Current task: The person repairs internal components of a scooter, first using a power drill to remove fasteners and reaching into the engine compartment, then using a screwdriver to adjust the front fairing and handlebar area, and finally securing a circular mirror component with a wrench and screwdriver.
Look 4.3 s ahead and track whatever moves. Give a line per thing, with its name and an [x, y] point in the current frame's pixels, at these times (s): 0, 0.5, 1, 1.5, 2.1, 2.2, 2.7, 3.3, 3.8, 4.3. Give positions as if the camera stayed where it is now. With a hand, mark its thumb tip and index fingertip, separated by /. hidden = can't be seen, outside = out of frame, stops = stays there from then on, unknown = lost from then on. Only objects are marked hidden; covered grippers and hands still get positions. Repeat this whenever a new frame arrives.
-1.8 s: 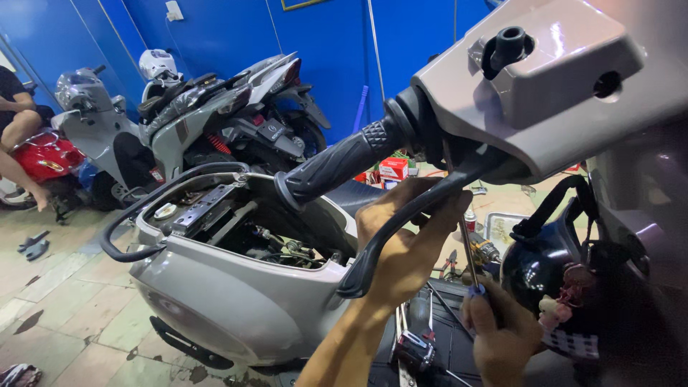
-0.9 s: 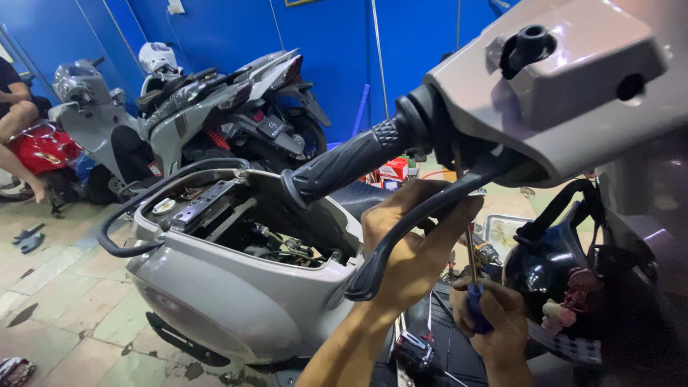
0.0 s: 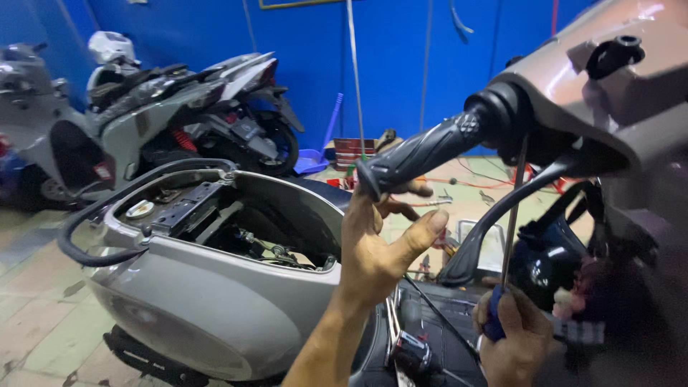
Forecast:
blue-handled screwdriver: [506, 263] [485, 271] [490, 263] outside [322, 246] [316, 237] [351, 273] [346, 229] stops
left hand: [445, 214]/[414, 160] [418, 120]/[435, 84] [512, 56]/[452, 89] [508, 67]/[468, 93] [469, 153]/[442, 174] [460, 148]/[445, 172] [358, 178]/[362, 199] [200, 258]/[203, 268] [20, 198]/[28, 208] [38, 153]/[46, 161]
right hand: [505, 297]/[485, 288] [475, 309]/[469, 298] outside [474, 357]/outside outside outside [356, 339]/[362, 344] [349, 315]/[353, 320] [129, 200]/[161, 198] [115, 194]/[146, 191]

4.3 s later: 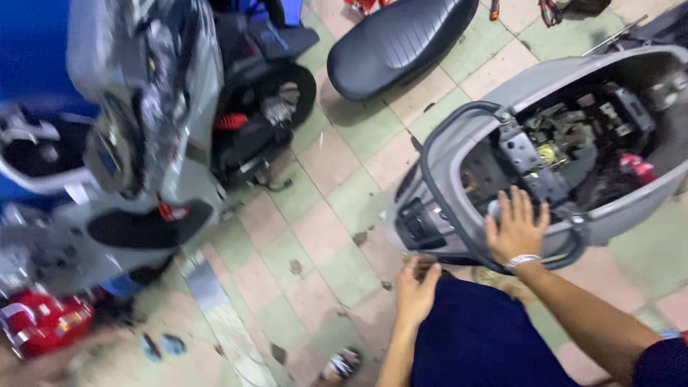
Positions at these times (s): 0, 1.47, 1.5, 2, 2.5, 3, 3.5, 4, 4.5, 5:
left hand: [432, 262]/[430, 258] [541, 160]/[549, 150] [546, 161]/[553, 151] [583, 127]/[577, 123] [582, 132]/[577, 125] [576, 137]/[572, 130] [578, 161]/[579, 164] [537, 178]/[538, 182] stops
right hand: [490, 219]/[504, 193] [509, 195]/[529, 176] [520, 189]/[537, 174] [526, 185]/[536, 192] [538, 180]/[544, 186] [519, 199]/[513, 201] [505, 192]/[501, 198] [506, 188]/[500, 191] [498, 195]/[500, 199] [498, 196]/[495, 194]

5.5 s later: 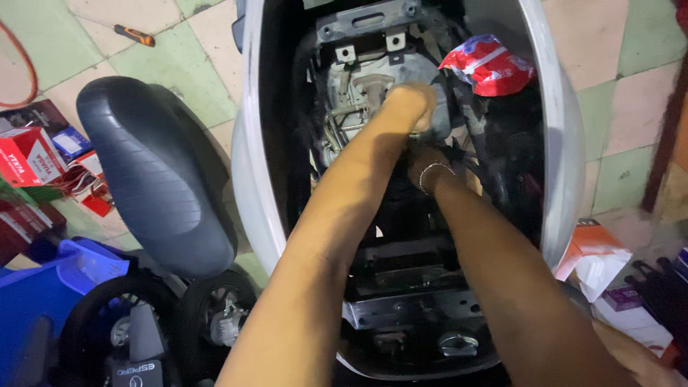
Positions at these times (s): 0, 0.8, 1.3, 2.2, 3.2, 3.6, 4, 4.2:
left hand: [412, 123]/[414, 118] [415, 170]/[411, 163] [410, 198]/[408, 189] [418, 197]/[422, 187] [420, 194]/[417, 192] [418, 168]/[415, 175] [424, 160]/[416, 169] [428, 162]/[418, 169]
right hand: [413, 166]/[412, 163] [412, 156]/[413, 152] [421, 169]/[424, 166] [428, 170]/[434, 171] [424, 171]/[429, 167] [423, 169]/[427, 170] [432, 174]/[435, 173] [427, 173]/[443, 165]

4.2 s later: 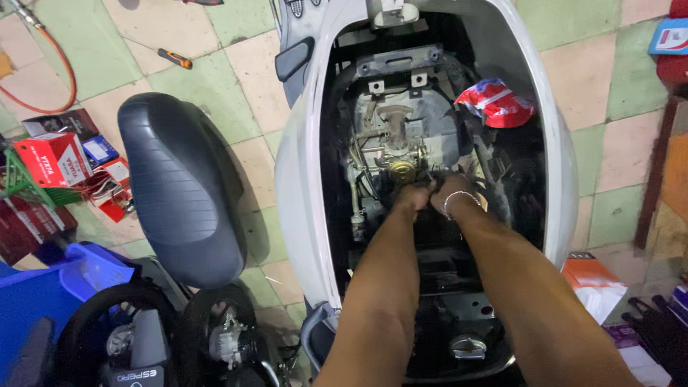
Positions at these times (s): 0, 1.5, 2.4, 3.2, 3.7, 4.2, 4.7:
left hand: [437, 183]/[426, 190] [429, 195]/[428, 191] [435, 202]/[432, 199] [431, 207]/[433, 205] [426, 210]/[426, 210] [423, 258]/[409, 233] [421, 284]/[407, 277]
right hand: [435, 193]/[450, 186] [430, 176]/[430, 173] [439, 183]/[437, 186] [436, 195]/[441, 193] [439, 179]/[447, 177] [426, 251]/[434, 242] [434, 290]/[436, 283]

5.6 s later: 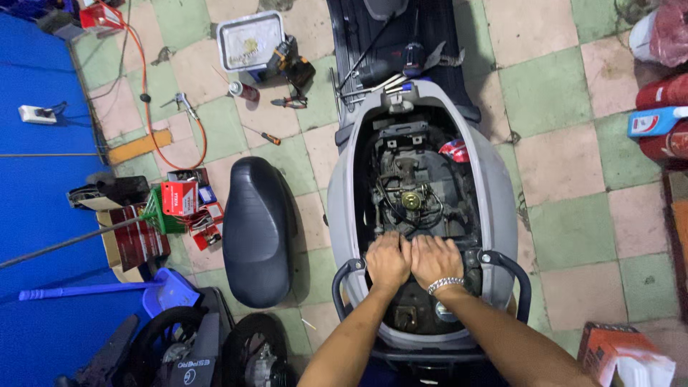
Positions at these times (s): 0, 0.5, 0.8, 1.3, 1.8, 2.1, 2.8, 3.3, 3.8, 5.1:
left hand: [406, 239]/[399, 242] [405, 238]/[399, 242] [405, 238]/[399, 243] [405, 238]/[400, 242] [406, 238]/[400, 243] [406, 241]/[400, 241] [409, 239]/[404, 241] [412, 237]/[408, 241] [413, 239]/[406, 240] [273, 169]/[275, 167]
right hand: [414, 244]/[419, 246] [414, 244]/[419, 248] [414, 244]/[419, 248] [414, 245]/[419, 249] [414, 244]/[420, 249] [414, 245]/[419, 247] [416, 247]/[421, 248] [417, 249]/[421, 248] [417, 249]/[422, 247] [286, 169]/[290, 161]

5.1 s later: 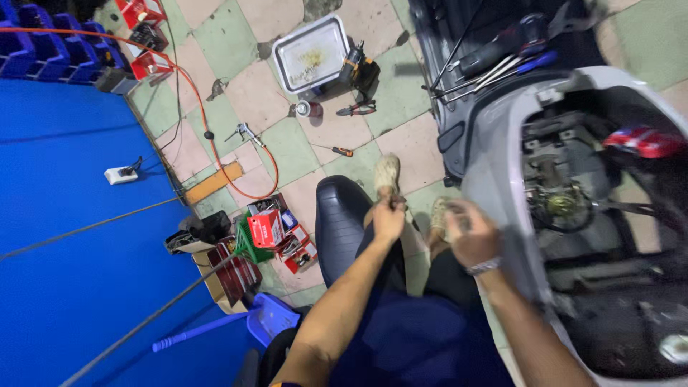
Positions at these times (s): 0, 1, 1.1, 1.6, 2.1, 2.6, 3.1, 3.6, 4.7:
red and black pliers: [357, 109] [369, 132] [379, 139] [531, 214] [685, 208] [609, 214] hidden hidden hidden
left hand: [402, 203]/[401, 199] [368, 138]/[367, 145] [373, 154]/[370, 159] [504, 223]/[494, 213] [646, 203]/[631, 188] [585, 203]/[579, 196] [573, 204]/[567, 197] [576, 183]/[553, 187] [663, 169]/[638, 187]
right hand: [453, 215]/[455, 203] [390, 180]/[388, 183] [391, 182]/[388, 185] [527, 276]/[502, 218] [685, 249]/[650, 199] [608, 223]/[610, 220] [597, 235]/[588, 223] [605, 247]/[613, 220] [641, 248]/[641, 224]

